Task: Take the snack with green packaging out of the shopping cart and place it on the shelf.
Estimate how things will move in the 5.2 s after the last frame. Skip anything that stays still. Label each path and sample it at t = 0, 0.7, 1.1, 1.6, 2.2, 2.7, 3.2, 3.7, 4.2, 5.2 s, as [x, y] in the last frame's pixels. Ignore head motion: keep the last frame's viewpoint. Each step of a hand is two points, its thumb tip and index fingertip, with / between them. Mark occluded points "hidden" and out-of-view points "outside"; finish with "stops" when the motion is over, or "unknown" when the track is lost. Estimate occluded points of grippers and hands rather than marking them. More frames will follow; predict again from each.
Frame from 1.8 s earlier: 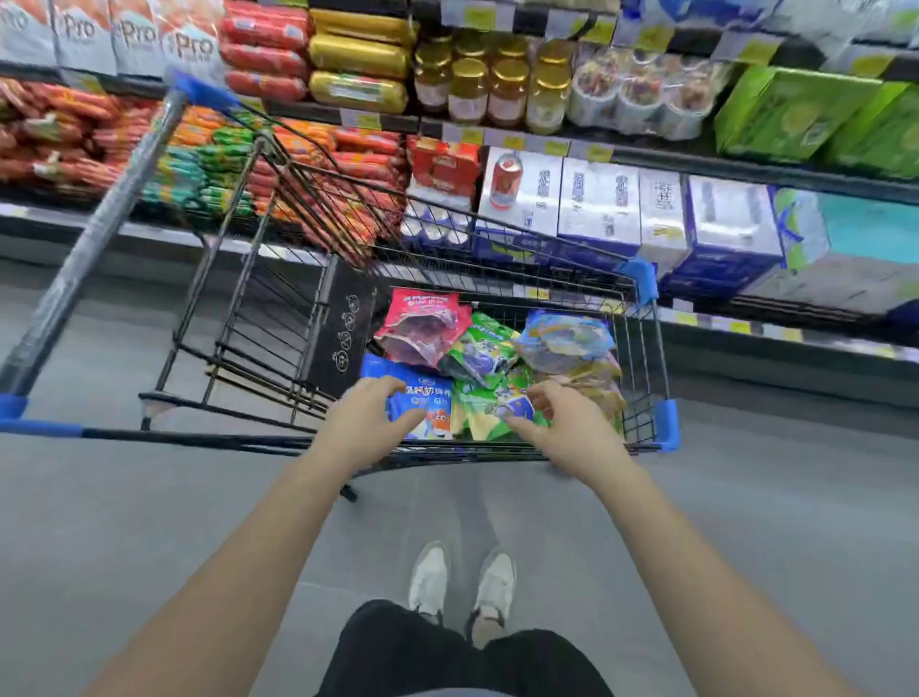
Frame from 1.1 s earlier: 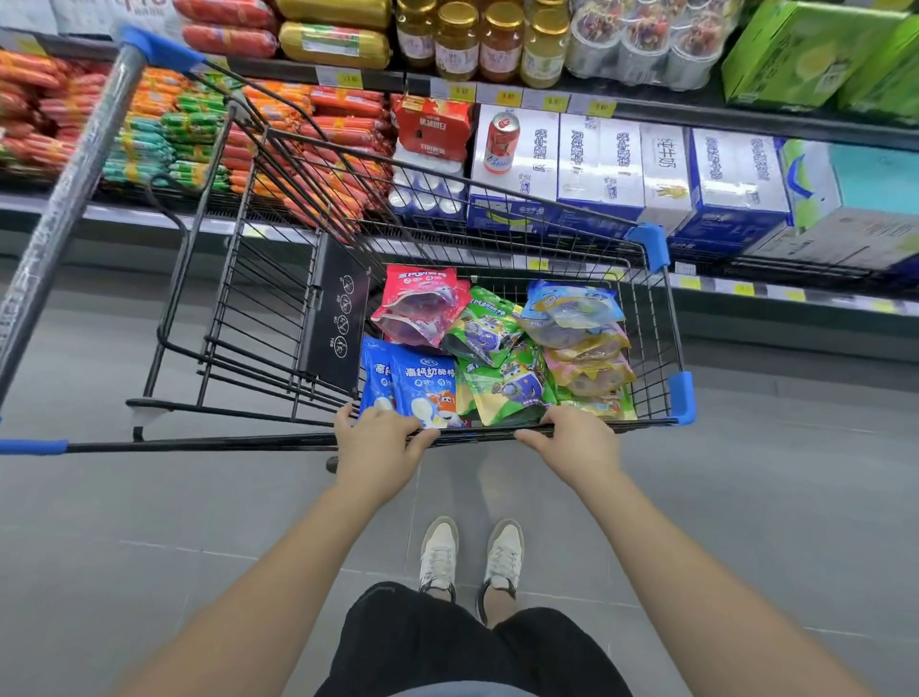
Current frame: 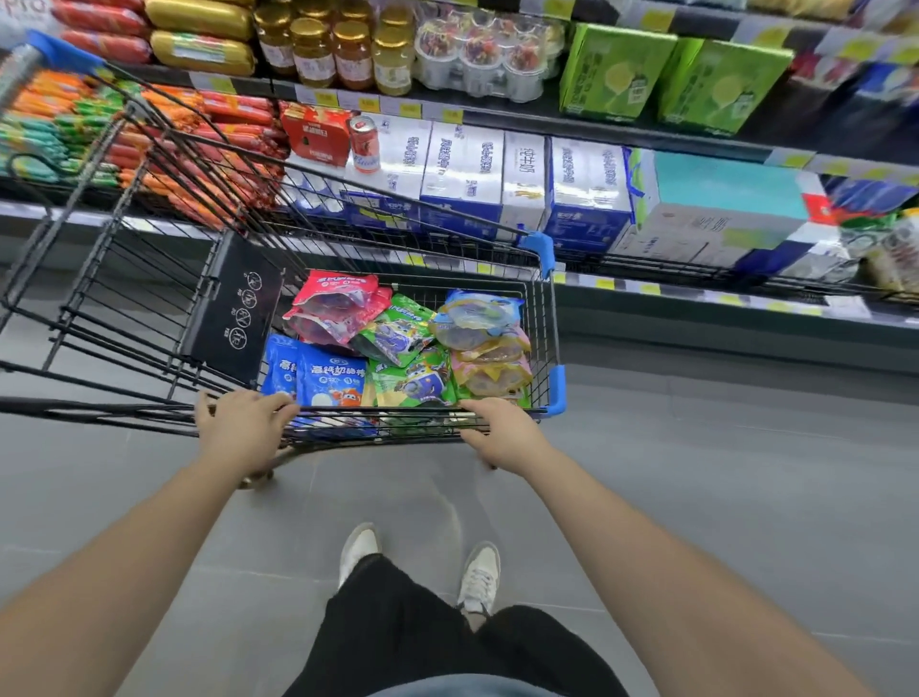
black wire shopping cart with blue corners: [316, 309] [402, 309] [486, 314] [556, 315] [574, 315] [578, 317] [581, 324] stops
green cheese stick pouch: [398, 328] [398, 328] [398, 328] [398, 328] [398, 328] [398, 328] [398, 328] [398, 328] [398, 328] [597, 324]
left hand: [290, 404]/[288, 409] [398, 403]/[399, 419] [502, 404]/[502, 418] [599, 409]/[596, 424] [618, 410]/[611, 416] [641, 408]/[642, 410] [618, 367]/[603, 367] [579, 365]/[555, 367] [606, 381]/[579, 385] [591, 344]/[581, 347]
right hand: [464, 429]/[462, 401] [569, 430]/[562, 406] [661, 410]/[648, 406] [732, 413]/[738, 406] [771, 420]/[749, 406] [769, 397]/[754, 391] [719, 349]/[713, 350] [666, 348]/[667, 350] [663, 366]/[667, 368] [642, 356]/[644, 365]

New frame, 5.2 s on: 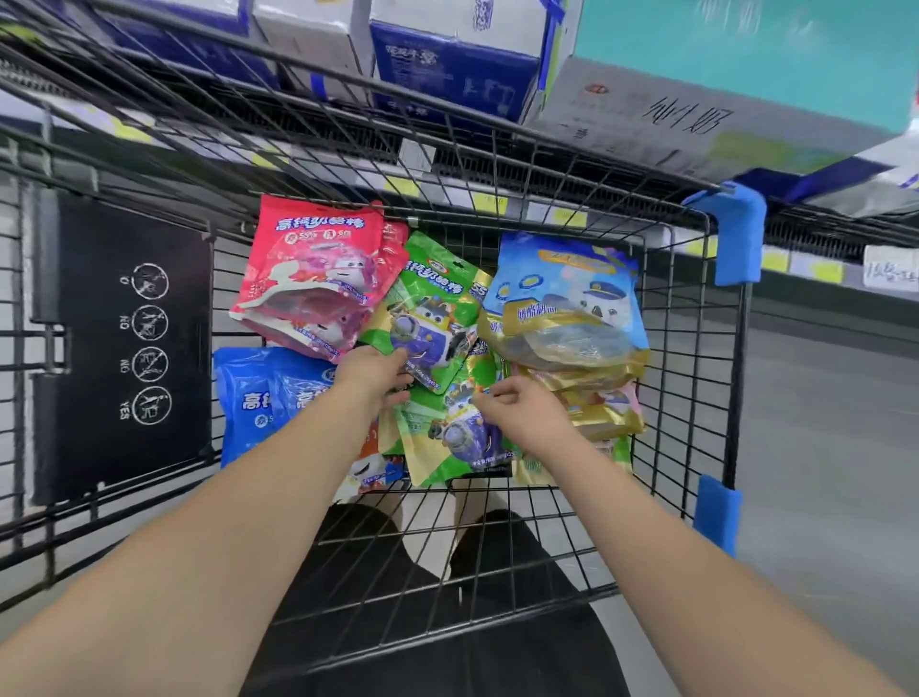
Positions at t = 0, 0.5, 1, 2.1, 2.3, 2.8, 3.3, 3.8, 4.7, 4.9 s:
green cheese stick pouch: [428, 312] [427, 367] [436, 397] [509, 466] [516, 466] [487, 459] [503, 347] [623, 219] outside outside
green cheese stick pouch: [457, 427] [457, 427] hidden [432, 388] [433, 387] [386, 412] [288, 374] [216, 228] outside outside
left hand: [405, 353]/[390, 355] [416, 411]/[414, 417] [419, 456]/[422, 460] [431, 418]/[417, 428] [427, 417]/[418, 424] [366, 420]/[372, 407] [255, 401]/[273, 347] [167, 272]/[188, 174] outside outside
right hand: [473, 395]/[488, 395] [450, 375]/[442, 396] [426, 406]/[435, 416] [509, 475]/[526, 471] [518, 467]/[563, 441] [490, 472]/[529, 444] [505, 410]/[529, 365] [703, 346]/[673, 240] outside outside

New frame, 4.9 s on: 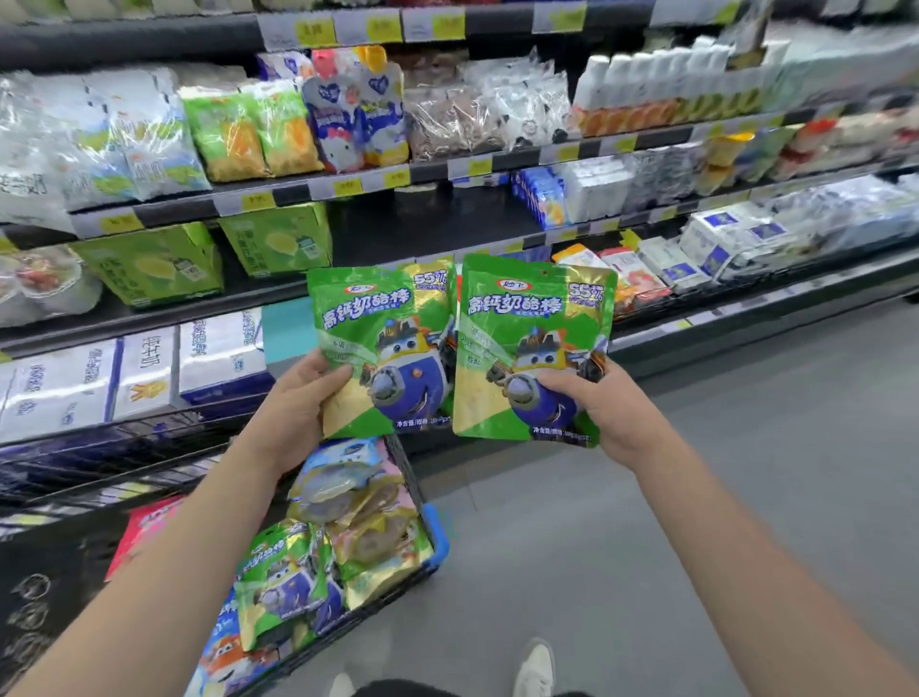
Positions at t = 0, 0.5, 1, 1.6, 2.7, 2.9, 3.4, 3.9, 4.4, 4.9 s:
green cheese stick pouch: [531, 349] [642, 271] [540, 193] [509, 183] [447, 243] [440, 237] [410, 205] [381, 184] [369, 180] [386, 183]
green cheese stick pouch: [385, 349] [469, 298] [418, 263] [413, 245] [370, 243] [366, 239] [362, 244] [366, 248] [369, 247] [384, 228]
left hand: [353, 372]/[366, 351] [445, 314]/[451, 299] [394, 277]/[398, 266] [396, 261]/[401, 250] [356, 258]/[361, 247] [352, 254]/[358, 242] [348, 255]/[349, 243] [351, 258]/[352, 246] [354, 257]/[354, 244] [367, 241]/[372, 230]
right hand: [538, 378]/[535, 362] [604, 313]/[595, 307] [535, 246]/[529, 247] [509, 230]/[503, 236] [443, 223]/[437, 227] [438, 216]/[433, 220] [399, 193]/[397, 187] [374, 189]/[371, 175] [366, 195]/[368, 186] [397, 186]/[391, 190]

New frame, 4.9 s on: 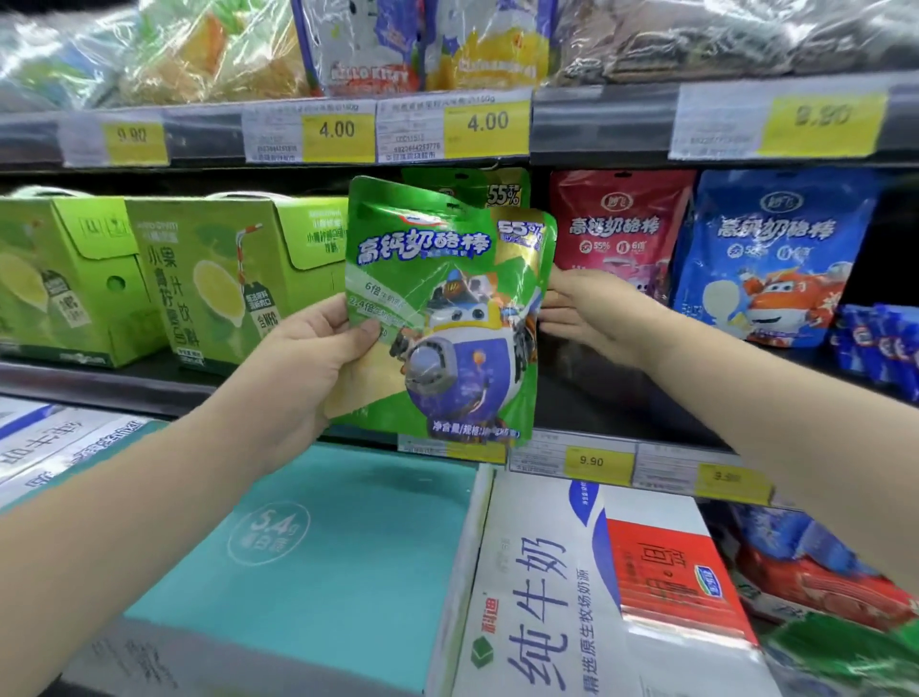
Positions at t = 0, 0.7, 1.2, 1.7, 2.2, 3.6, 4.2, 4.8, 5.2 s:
green cheese stick pouch: [442, 312] [496, 268] [470, 257] [469, 255] [460, 257] [472, 255] [472, 253] [476, 254] [453, 282]
left hand: [385, 328]/[406, 305] [458, 301]/[430, 266] [460, 333]/[428, 287] [460, 332]/[425, 287] [461, 326]/[431, 261] [457, 343]/[441, 279] [463, 340]/[439, 281] [458, 336]/[440, 299] [449, 347]/[431, 306]
right hand: [533, 267]/[527, 289] [505, 343]/[522, 295] [509, 308]/[515, 292] [503, 304]/[517, 295] [516, 277]/[531, 206] [521, 297]/[536, 262] [527, 310]/[535, 318] [514, 323]/[532, 330] [531, 340]/[540, 330]

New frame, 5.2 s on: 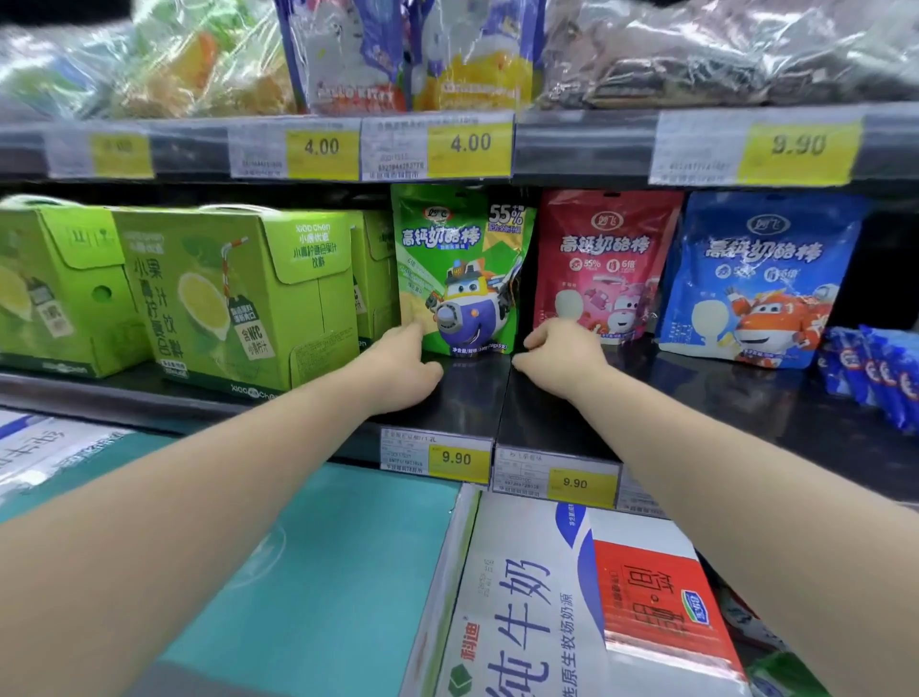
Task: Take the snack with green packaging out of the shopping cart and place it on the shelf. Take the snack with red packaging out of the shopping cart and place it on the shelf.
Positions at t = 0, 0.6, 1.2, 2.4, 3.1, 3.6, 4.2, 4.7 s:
left hand: [437, 362]/[420, 321] [293, 307]/[300, 313] unknown
right hand: [520, 356]/[529, 346] [421, 328]/[422, 320] unknown

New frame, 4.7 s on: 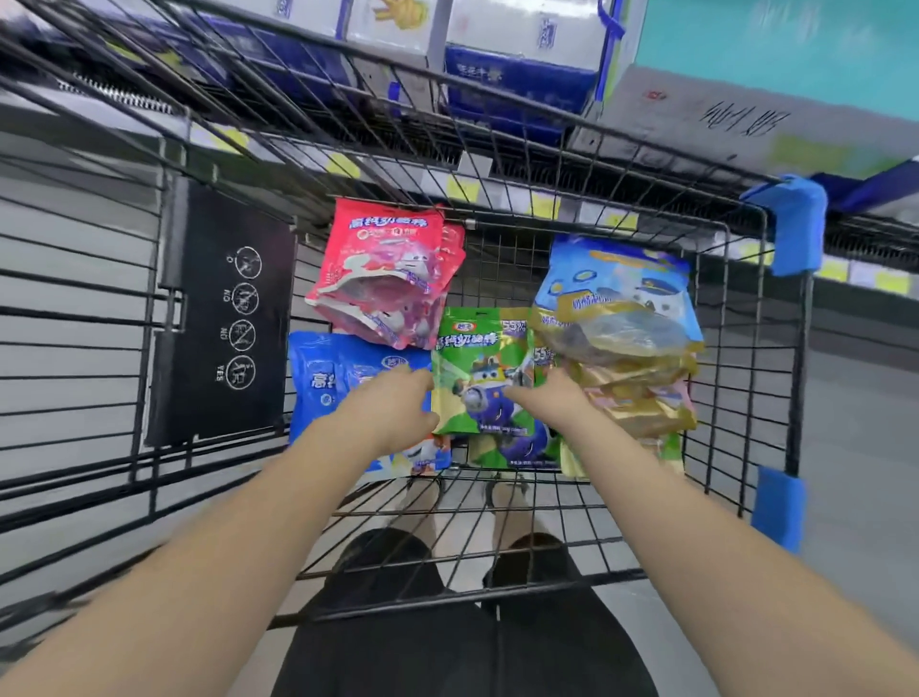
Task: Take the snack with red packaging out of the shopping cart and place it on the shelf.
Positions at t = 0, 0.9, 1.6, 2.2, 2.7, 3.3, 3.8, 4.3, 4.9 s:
green cheese stick pouch: [484, 372] [481, 397] [606, 402] [636, 380] [632, 380] [629, 372] [772, 255] outside outside
green cheese stick pouch: [513, 446] [513, 446] [513, 446] [506, 404] [503, 405] [459, 362] [502, 179] [795, 132] hidden
left hand: [437, 408]/[432, 377] [418, 397]/[411, 378] [467, 420]/[450, 395] [516, 421]/[484, 409] [514, 428]/[470, 418] [456, 407]/[449, 381] [474, 249]/[471, 212] [680, 242]/[668, 175] unknown
right hand: [508, 391]/[547, 381] [477, 414]/[489, 399] [609, 435]/[619, 398] [647, 416]/[655, 383] [645, 414]/[655, 378] [631, 413]/[632, 384] [800, 359]/[757, 304] outside outside

